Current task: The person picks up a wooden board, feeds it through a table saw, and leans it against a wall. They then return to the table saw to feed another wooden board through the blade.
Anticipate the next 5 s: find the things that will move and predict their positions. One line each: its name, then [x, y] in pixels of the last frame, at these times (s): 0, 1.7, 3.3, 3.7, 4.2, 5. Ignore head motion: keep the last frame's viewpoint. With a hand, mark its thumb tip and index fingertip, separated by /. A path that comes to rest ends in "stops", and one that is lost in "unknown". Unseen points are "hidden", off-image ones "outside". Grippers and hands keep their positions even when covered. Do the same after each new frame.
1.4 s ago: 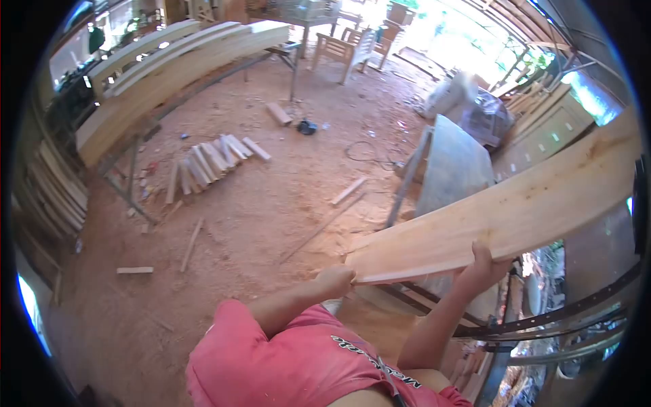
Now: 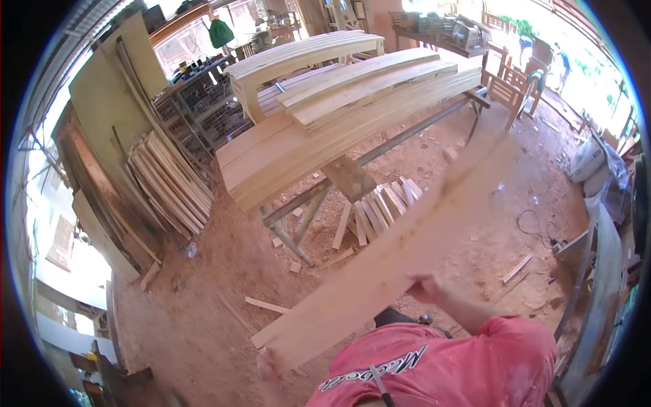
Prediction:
long pale wooden board: [392, 259] [386, 81] hidden hidden hidden hidden
left hand: [265, 349]/[270, 341] [312, 131]/[302, 120] outside outside unknown
right hand: [410, 272]/[396, 265] [381, 393]/[385, 395] outside outside outside unknown

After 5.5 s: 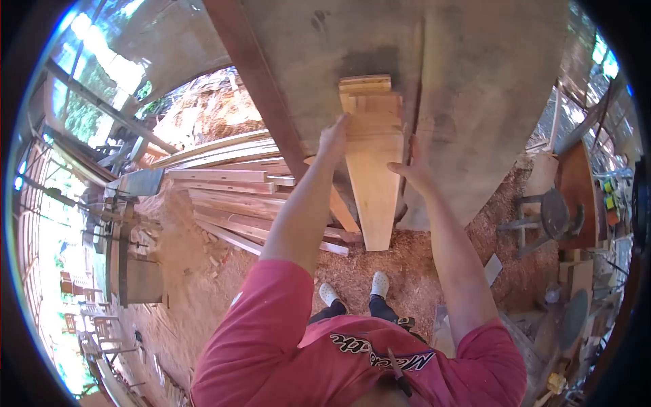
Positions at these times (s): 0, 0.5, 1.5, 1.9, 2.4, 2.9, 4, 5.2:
bundle of pale wooden boards: [374, 178] [396, 222] [198, 281] [128, 267] [104, 252] [122, 238] hidden [113, 251]
long pale wooden board: hidden hidden hidden hidden hidden hidden [100, 263] [66, 245]
left hand: [345, 112]/[346, 129] [376, 243]/[360, 194] [163, 329]/[154, 313] [110, 298]/[98, 292] [98, 265]/[92, 262] [110, 244]/[109, 241] [93, 269]/[96, 267] [85, 251]/[85, 253]
right hand: [390, 162]/[412, 134] [411, 232]/[414, 202] [190, 293]/[172, 280] [125, 253]/[120, 246] [92, 246]/[89, 243] [113, 235]/[114, 226] [98, 252]/[101, 250] [61, 249]/[59, 243]

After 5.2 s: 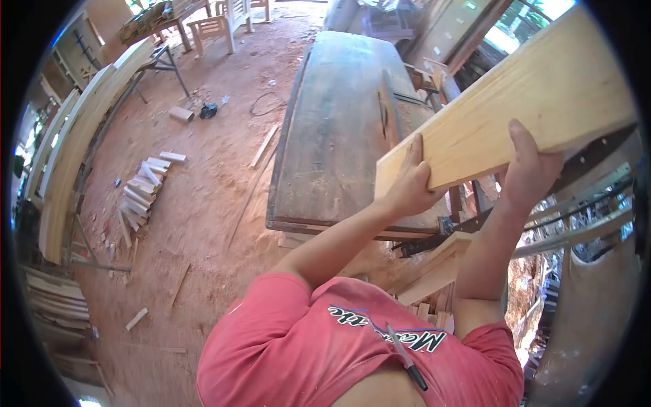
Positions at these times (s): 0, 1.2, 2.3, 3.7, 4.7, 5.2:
long pale wooden board: [498, 117] [439, 76] [426, 71] [414, 59] [413, 42] [402, 40]
left hand: [444, 188]/[428, 163] [429, 133]/[417, 121] [416, 119]/[411, 103] [410, 101]/[403, 90] [405, 85]/[399, 78] [400, 73]/[394, 64]
right hand: [527, 125]/[547, 114] [436, 73]/[439, 68] [428, 66]/[432, 62] [422, 50]/[425, 39] [411, 38]/[416, 34] [408, 31]/[410, 21]

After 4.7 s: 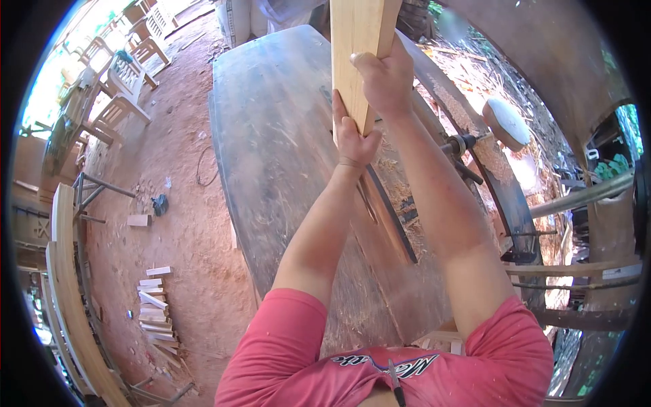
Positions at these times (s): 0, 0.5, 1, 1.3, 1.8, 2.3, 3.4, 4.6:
long pale wooden board: [358, 46] [333, 43] [282, 53] [227, 116] [85, 366] outside [512, 210] [436, 138]
left hand: [372, 127]/[357, 116] [353, 97]/[336, 84] [301, 119]/[274, 89] [318, 260]/[276, 238] unknown
right hand: [358, 52]/[363, 33] [340, 29]/[335, 5] [268, 42]/[276, 21] [242, 183]/[224, 129] outside/[264, 382] unknown

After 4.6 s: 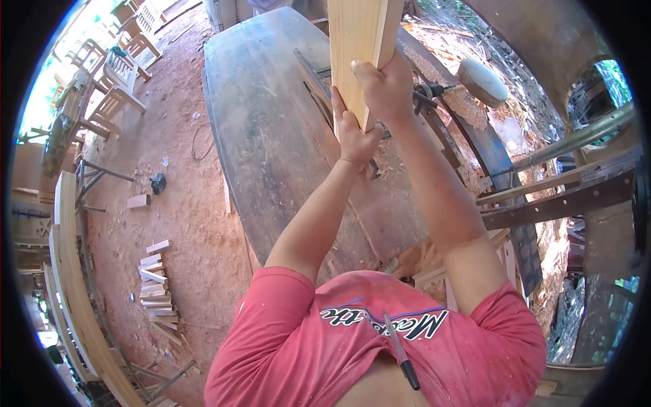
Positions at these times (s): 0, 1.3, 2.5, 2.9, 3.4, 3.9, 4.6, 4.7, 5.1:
long pale wooden board: [359, 46] [330, 47] [310, 15] [297, 3] outside [159, 43] [160, 289] [185, 336] [194, 366]
left hand: [377, 123]/[357, 100] [354, 92]/[340, 85] [333, 66]/[320, 62] [317, 48]/[306, 43] [288, 45]/[283, 33] [232, 169]/[215, 144] [222, 359]/[216, 354] [221, 385]/[208, 378] outside
right hand: [361, 60]/[362, 46] [340, 32]/[333, 14] [305, 12]/[311, 3] [292, 3]/outside [269, 3]/outside [178, 132]/[167, 98] [179, 329]/[169, 303] [191, 353]/[180, 331] [190, 365]/[185, 350]

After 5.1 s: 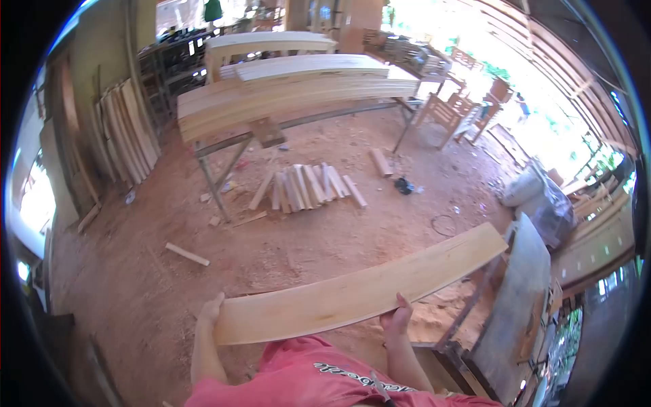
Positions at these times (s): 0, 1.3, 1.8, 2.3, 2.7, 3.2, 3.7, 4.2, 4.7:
long pale wooden board: [371, 290] [275, 75] [279, 65] [294, 62] [294, 63] [297, 66] [300, 60] [315, 60] hidden
left hand: [220, 292]/[225, 301] [188, 122]/[182, 126] [212, 81]/[209, 82] [238, 71]/[236, 69] [228, 73]/[224, 75] [233, 72]/[230, 74] [228, 61]/[225, 69] [315, 205]/[313, 204] [383, 287]/[377, 288]
right hand: [398, 294]/[398, 283] [297, 86]/[289, 92] [379, 259]/[377, 261] [336, 246]/[338, 252] [338, 259]/[340, 265] [312, 279]/[311, 284] [345, 258]/[347, 263] [305, 377]/[302, 375] [317, 405]/[314, 401]

